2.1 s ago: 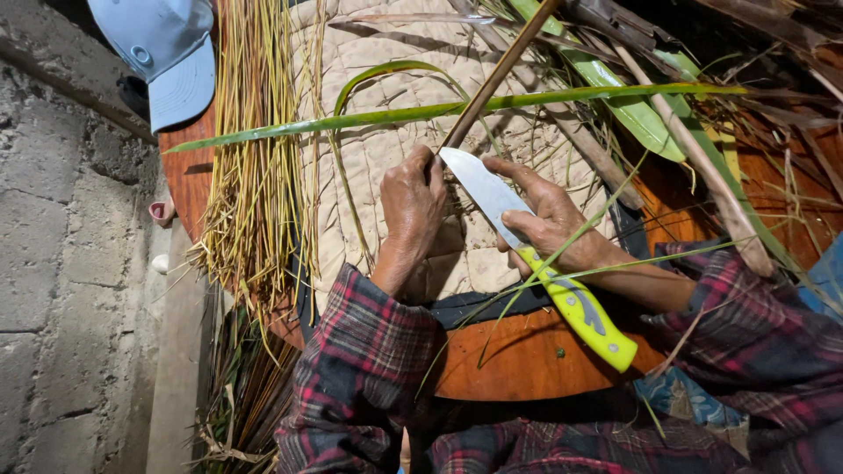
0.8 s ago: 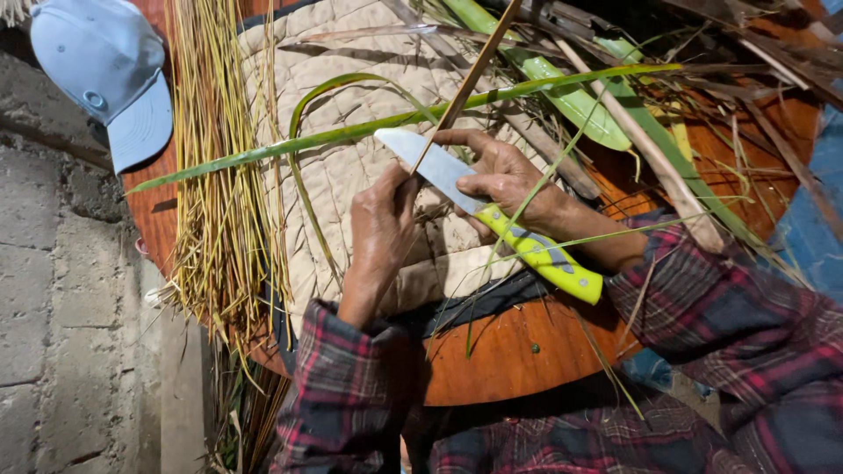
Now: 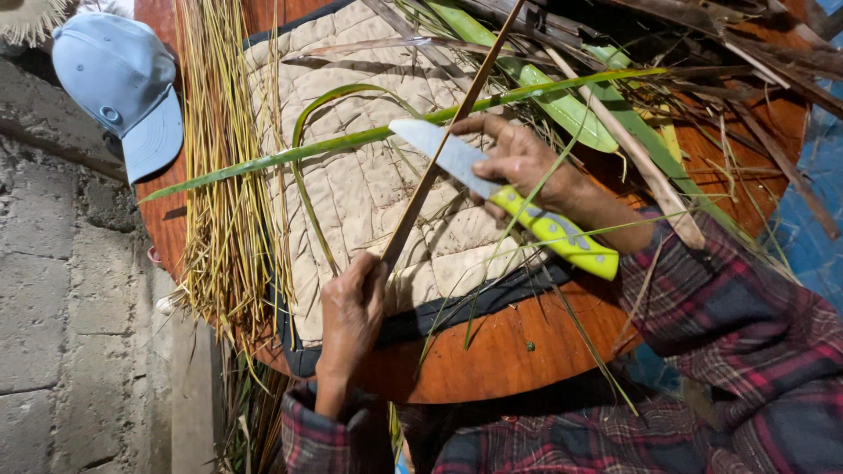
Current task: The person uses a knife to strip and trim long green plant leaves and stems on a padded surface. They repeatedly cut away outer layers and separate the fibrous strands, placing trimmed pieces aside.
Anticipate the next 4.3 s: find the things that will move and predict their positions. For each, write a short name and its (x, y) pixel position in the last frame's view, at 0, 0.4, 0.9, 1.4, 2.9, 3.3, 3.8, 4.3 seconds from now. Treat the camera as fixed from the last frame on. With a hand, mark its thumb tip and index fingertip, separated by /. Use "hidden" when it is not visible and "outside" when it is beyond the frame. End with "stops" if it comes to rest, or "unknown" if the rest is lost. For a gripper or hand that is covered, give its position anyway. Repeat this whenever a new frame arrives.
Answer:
knife with yellow-green handle: (502, 196) (523, 164) (502, 193) (496, 203) (528, 155) stops
long dried brown palm leaf: (445, 142) (438, 166) (431, 169) (434, 153) (426, 198) (428, 189) (435, 194) (435, 195)
left hand: (384, 273)/(386, 278) (342, 327)/(348, 335) (380, 255)/(379, 243) (423, 171)/(428, 165) (350, 309)/(350, 321) (355, 279)/(355, 278) (362, 267)/(366, 271) (366, 269)/(370, 272)
right hand: (473, 168)/(450, 130) (493, 136)/(481, 98) (480, 159)/(471, 114) (470, 173)/(456, 126) (506, 123)/(502, 88) (508, 115)/(504, 103) (513, 122)/(508, 104) (513, 121)/(505, 98)

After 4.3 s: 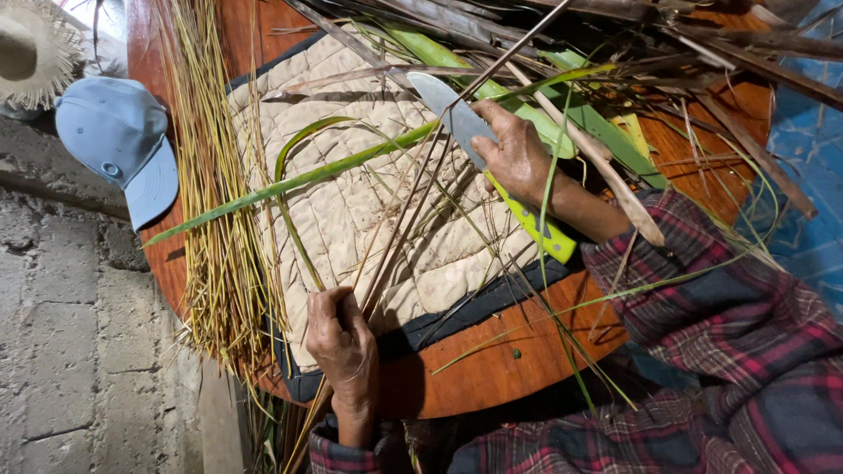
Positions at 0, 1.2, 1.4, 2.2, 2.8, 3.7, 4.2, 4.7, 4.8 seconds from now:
knife with yellow-green handle: (490, 171) (488, 163) (490, 159) (495, 156) (498, 160) (507, 156) (513, 147) (522, 127) (508, 156)
long dried brown palm leaf: (406, 217) (408, 213) (415, 214) (425, 209) (424, 209) (424, 201) (437, 204) (398, 202) (394, 193)
left hand: (347, 295)/(350, 297) (385, 311)/(389, 313) (382, 315)/(389, 319) (394, 309)/(398, 310) (397, 308)/(403, 308) (404, 303)/(409, 307) (407, 300)/(413, 303) (373, 289)/(375, 288) (377, 283)/(380, 282)
right hand: (474, 138)/(464, 117) (476, 144)/(460, 69) (474, 138)/(455, 79) (479, 129)/(463, 84) (484, 130)/(466, 82) (488, 117)/(466, 83) (501, 104)/(488, 101) (511, 85)/(504, 87) (487, 114)/(468, 111)

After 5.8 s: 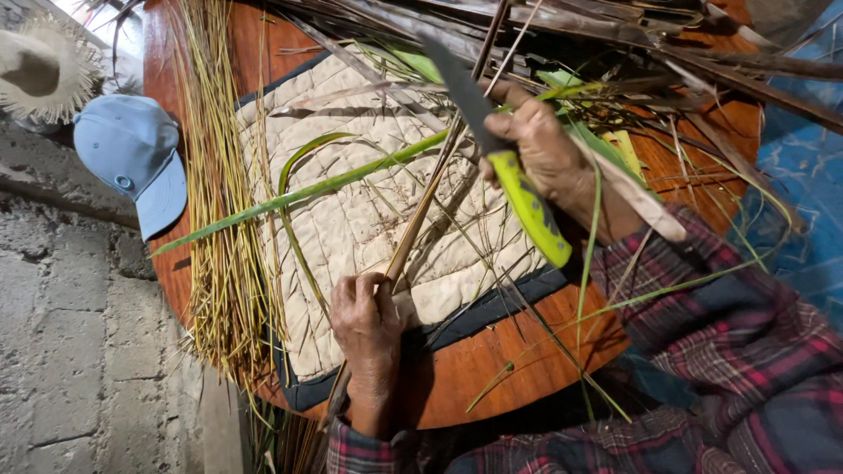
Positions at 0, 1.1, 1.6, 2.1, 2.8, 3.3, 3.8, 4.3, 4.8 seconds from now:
knife with yellow-green handle: (498, 153) (507, 144) (468, 211) (478, 181) (495, 175) (500, 183) (501, 184) (503, 170) (480, 185)
long dried brown palm leaf: (428, 198) (456, 170) (442, 175) (438, 166) (427, 116) (410, 107) (408, 114) (430, 118) (447, 123)
left hand: (383, 282)/(382, 279) (394, 282)/(392, 291) (391, 279)/(392, 283) (379, 264)/(404, 278) (379, 211)/(391, 219) (365, 212)/(379, 218) (369, 214)/(380, 215) (388, 217)/(397, 222) (405, 224)/(405, 231)
right hand: (485, 114)/(476, 93) (490, 109)/(491, 84) (444, 193)/(425, 165) (454, 148)/(455, 162) (476, 137)/(463, 109) (469, 183)/(452, 128) (466, 188)/(458, 133) (466, 176)/(477, 124) (452, 194)/(445, 138)

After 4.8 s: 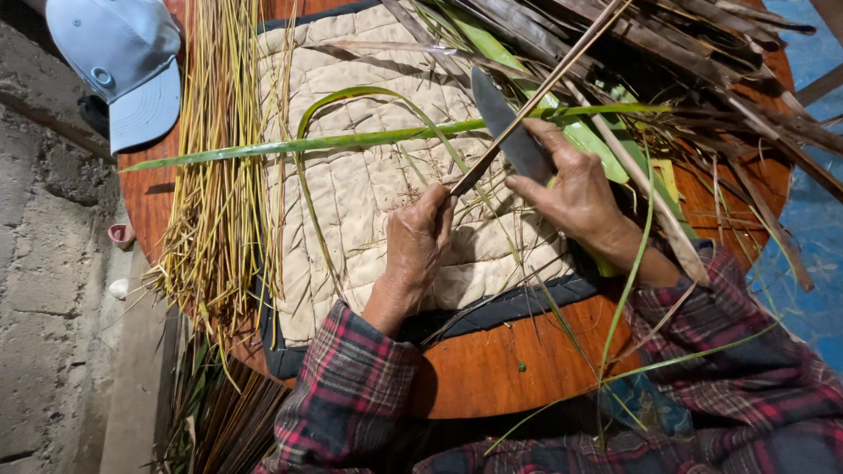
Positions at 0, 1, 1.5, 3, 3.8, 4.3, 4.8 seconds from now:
knife with yellow-green handle: (544, 179) (535, 193) (563, 196) (532, 226) (580, 179) (518, 193) (516, 199)
long dried brown palm leaf: (529, 105) (520, 100) (498, 120) (379, 108) (363, 104) (359, 94) (359, 94)
thin tan palm leaf rib: hidden hidden hidden hidden hidden (473, 96) (484, 110)
left hand: (452, 202)/(451, 210) (449, 197)/(441, 210) (507, 138)/(473, 149) (391, 106)/(403, 123) (363, 112)/(375, 96) (459, 145)/(462, 150) (487, 152)/(489, 155)
right hand: (509, 182)/(520, 122) (501, 199)/(494, 148) (492, 216)/(522, 181) (503, 254)/(501, 219) (537, 166)/(528, 156) (495, 158)/(490, 125) (489, 169)/(478, 134)

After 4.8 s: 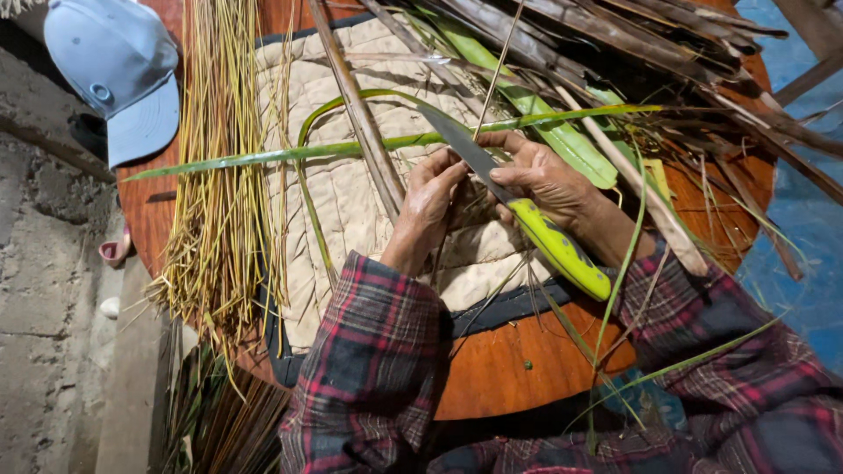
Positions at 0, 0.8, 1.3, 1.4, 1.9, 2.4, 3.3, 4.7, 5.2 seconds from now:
knife with yellow-green handle: (516, 203) (515, 207) (523, 199) (524, 199) (521, 197) (524, 196) (518, 194) (532, 184) (564, 144)
thin tan palm leaf rib: (482, 118) (482, 127) (492, 114) (478, 121) (514, 125) (511, 119) (512, 131) (524, 114) (557, 90)
left hand: (487, 158)/(488, 161) (473, 167)/(477, 156) (453, 174)/(460, 155) (447, 167)/(454, 151) (493, 157)/(501, 156) (478, 155)/(473, 153) (504, 145)/(500, 145) (491, 159)/(488, 166) (493, 165)/(489, 178)
right hand: (489, 175)/(477, 141) (489, 176)/(468, 147) (502, 165)/(493, 152) (500, 167)/(494, 156) (499, 159)/(494, 140) (497, 163)/(486, 139) (494, 161)/(493, 141) (506, 149)/(502, 139) (555, 104)/(559, 99)

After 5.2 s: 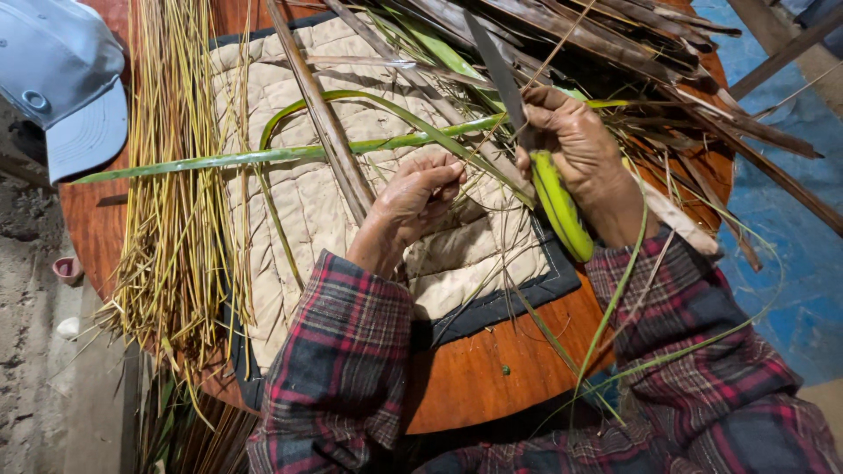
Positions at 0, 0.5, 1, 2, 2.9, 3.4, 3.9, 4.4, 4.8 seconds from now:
knife with yellow-green handle: (533, 147) (504, 193) (498, 206) (526, 158) (501, 195) (518, 176) (522, 178) (549, 146) (506, 189)
thin tan palm leaf rib: (524, 92) (482, 108) (472, 124) (513, 110) (493, 127) (507, 113) (512, 119) (550, 92) (492, 129)
left hand: (463, 170)/(460, 184) (451, 156)/(454, 160) (453, 162)/(453, 161) (459, 167)/(456, 176) (466, 163)/(462, 162) (460, 168)/(460, 166) (462, 174)/(465, 177) (458, 173)/(456, 175) (453, 179)/(450, 169)
right hand: (523, 107)/(526, 102) (483, 160)/(468, 133) (470, 180)/(456, 145) (515, 128)/(511, 111) (479, 160)/(480, 139) (501, 144)/(500, 120) (500, 144)/(496, 135) (540, 113)/(534, 101) (483, 162)/(478, 147)

